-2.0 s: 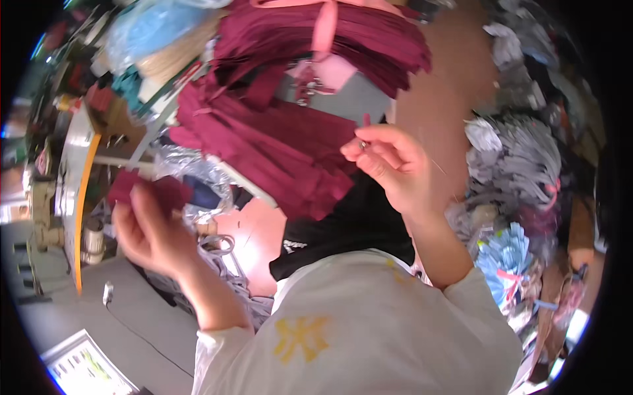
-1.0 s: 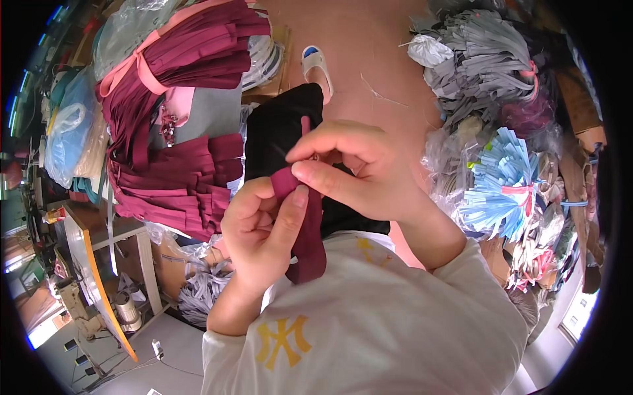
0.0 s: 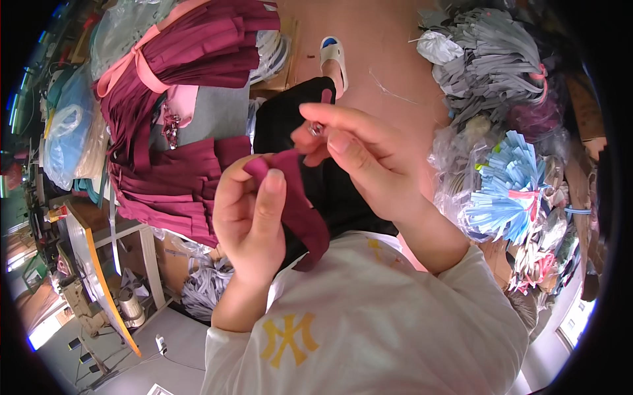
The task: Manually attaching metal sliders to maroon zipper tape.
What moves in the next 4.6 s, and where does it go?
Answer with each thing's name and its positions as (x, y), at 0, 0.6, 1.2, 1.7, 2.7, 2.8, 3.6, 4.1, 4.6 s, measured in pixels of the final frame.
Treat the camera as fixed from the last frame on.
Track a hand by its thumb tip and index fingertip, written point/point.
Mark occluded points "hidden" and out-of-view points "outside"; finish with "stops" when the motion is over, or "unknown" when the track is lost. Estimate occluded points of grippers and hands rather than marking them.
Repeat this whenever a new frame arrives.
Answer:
maroon zipper tape: (300, 207) (292, 228) (289, 236) (290, 235) (288, 225) (287, 226) (278, 221) (283, 227) (282, 222)
metal slider with pink pull tab: (316, 128) (299, 156) (290, 182) (286, 186) (282, 183) (276, 183) (245, 176) (246, 182) (244, 186)
left hand: (271, 179)/(267, 161) (281, 207)/(270, 189) (281, 209)/(278, 197) (282, 207)/(280, 197) (279, 201)/(279, 193) (275, 200)/(277, 189) (223, 196)/(233, 177) (231, 195)/(241, 178) (227, 197)/(236, 187)
right hand: (332, 147)/(310, 120) (312, 168)/(296, 147) (302, 183)/(288, 170) (302, 186)/(287, 173) (292, 177)/(282, 173) (292, 176)/(282, 172) (269, 194)/(265, 182) (271, 197)/(267, 189) (267, 199)/(265, 191)

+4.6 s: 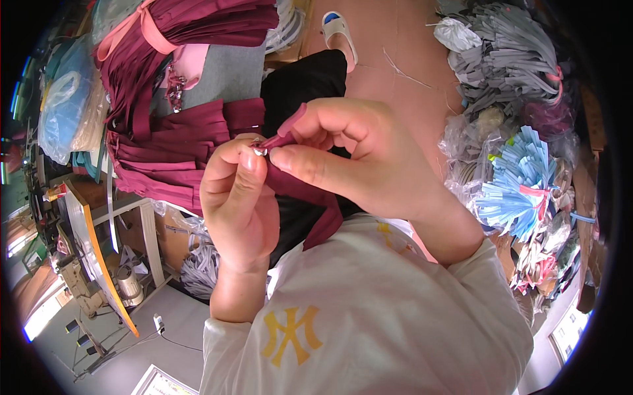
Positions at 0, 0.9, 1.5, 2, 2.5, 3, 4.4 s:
maroon zipper tape: (302, 191) (299, 197) (305, 193) (291, 188) (322, 220) (300, 174) (285, 100)
metal slider with pink pull tab: (259, 148) (259, 153) (255, 151) (253, 152) (262, 161) (309, 208) (308, 158)
left hand: (238, 161)/(250, 149) (247, 162)/(259, 153) (247, 162)/(253, 152) (235, 171)/(243, 151) (257, 169)/(260, 159) (307, 203)/(292, 187) (295, 168)/(285, 127)
right hand: (288, 162)/(284, 154) (289, 158)/(294, 154) (286, 158)/(282, 150) (283, 160)/(287, 156) (291, 161)/(292, 148) (315, 197)/(312, 173) (343, 182)/(339, 125)

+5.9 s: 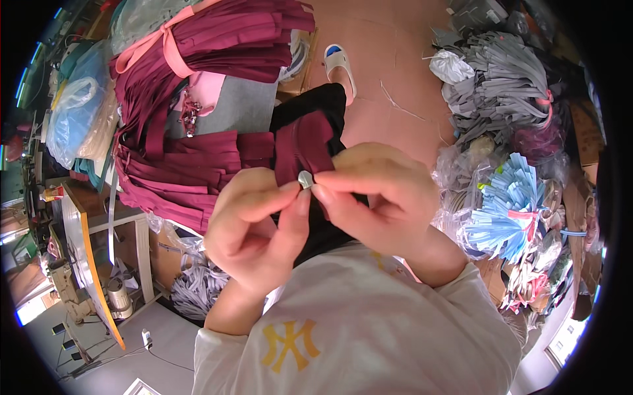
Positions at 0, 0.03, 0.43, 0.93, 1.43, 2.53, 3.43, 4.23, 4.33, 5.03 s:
maroon zipper tape: (302, 146) (302, 147) (305, 151) (307, 155) (306, 157) (296, 179) (285, 192) (282, 173) (282, 160) (288, 210)
metal slider with pink pull tab: (306, 180) (305, 179) (303, 175) (310, 185) (304, 183) (274, 161) (270, 159) (272, 188) (271, 182) (262, 179)
left hand: (303, 200)/(291, 186) (302, 202)/(287, 184) (295, 198)/(284, 171) (309, 198)/(302, 198) (298, 208)/(285, 187) (267, 183)/(265, 162) (244, 172)/(264, 155) (270, 189)/(265, 176) (271, 190)/(256, 167) (254, 188)/(247, 164)
right hand: (328, 190)/(328, 178) (328, 188)/(327, 176) (323, 185)/(321, 169) (325, 192)/(332, 188) (326, 191)/(322, 178) (308, 166)/(300, 144) (299, 181)/(305, 171) (301, 204)/(305, 198) (294, 201)/(295, 191) (286, 193)/(278, 185)

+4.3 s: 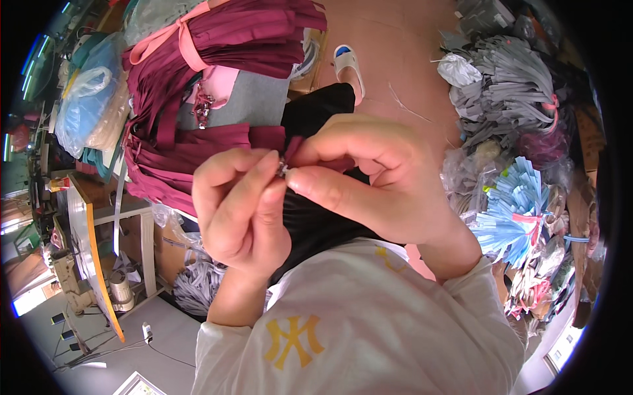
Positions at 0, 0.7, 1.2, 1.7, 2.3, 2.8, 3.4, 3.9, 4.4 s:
maroon zipper tape: (295, 148) (296, 198) (316, 188) (308, 172) (302, 190) (291, 163) (286, 145) (264, 150) (180, 162)
metal slider with pink pull tab: (283, 169) (273, 166) (291, 155) (288, 152) (287, 155) (281, 147) (296, 162) (277, 178) (139, 160)
left hand: (282, 176)/(270, 153) (266, 175)/(260, 151) (279, 169)/(278, 144) (270, 160)/(277, 144) (266, 146)/(271, 136) (247, 137)/(263, 132) (226, 111)/(248, 124) (169, 133)/(193, 134) (101, 162)/(103, 164)
right hand: (305, 187)/(306, 178) (297, 179)/(289, 172) (311, 154)/(307, 150) (316, 133)/(313, 121) (312, 159)/(316, 151) (308, 168)/(307, 138) (319, 165)/(316, 158) (299, 204)/(290, 187) (172, 193)/(195, 169)

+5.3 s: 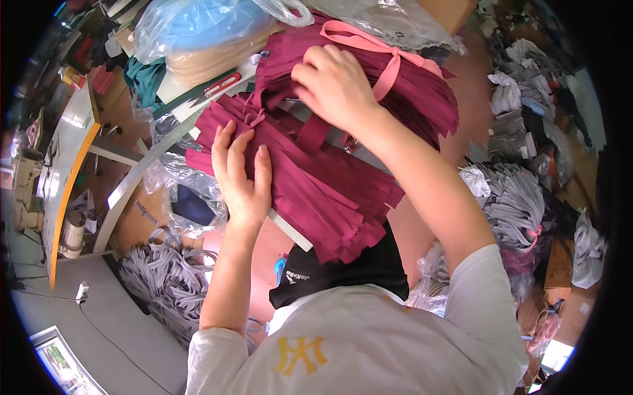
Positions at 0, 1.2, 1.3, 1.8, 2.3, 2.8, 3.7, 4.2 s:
maroon zipper tape bundle tied with pink ribbon: (371, 71) (364, 55) (363, 52) (367, 62) stops
maroon zipper tape: hidden hidden hidden hidden (453, 39) (351, 210) (282, 267) (311, 258)
left hand: (260, 148)/(249, 132) (270, 142)/(252, 122) (268, 145)/(249, 125) (267, 147)/(245, 125) (264, 133)/(252, 112) (298, 204)/(291, 181) (261, 251)/(291, 237) (300, 240)/(322, 240)
right hand: (303, 89)/(304, 77) (351, 53)/(354, 43) (349, 55)/(351, 45) (364, 46)/(362, 43) outside (363, 244)/(367, 219) (367, 131)/(367, 124) (376, 110)/(374, 109)

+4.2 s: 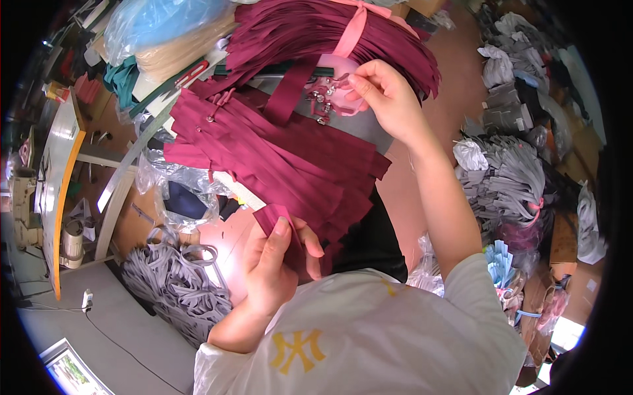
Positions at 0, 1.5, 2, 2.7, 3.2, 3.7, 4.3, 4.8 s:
maroon zipper tape: (289, 242) (382, 225) (402, 247) (401, 267) (378, 228) (388, 219) (458, 223) (424, 277)
metal slider with pink pull tab: (341, 82) (344, 159) (368, 192) (389, 225) (389, 225) (407, 222) (459, 210) (443, 249)
left hand: (275, 223)/(300, 221) (386, 215)/(386, 196) (396, 233)/(397, 228) (409, 239)/(407, 245) (375, 199)/(372, 209) (379, 197)/(381, 205) (452, 226)/(453, 222) (431, 261)/(429, 264)
right hand: (353, 81)/(351, 80) (439, 195)/(430, 187) (415, 236)/(414, 222) (431, 243)/(425, 238) (372, 231)/(369, 231) (381, 221)/(379, 224) (467, 225)/(472, 215) (427, 265)/(434, 260)

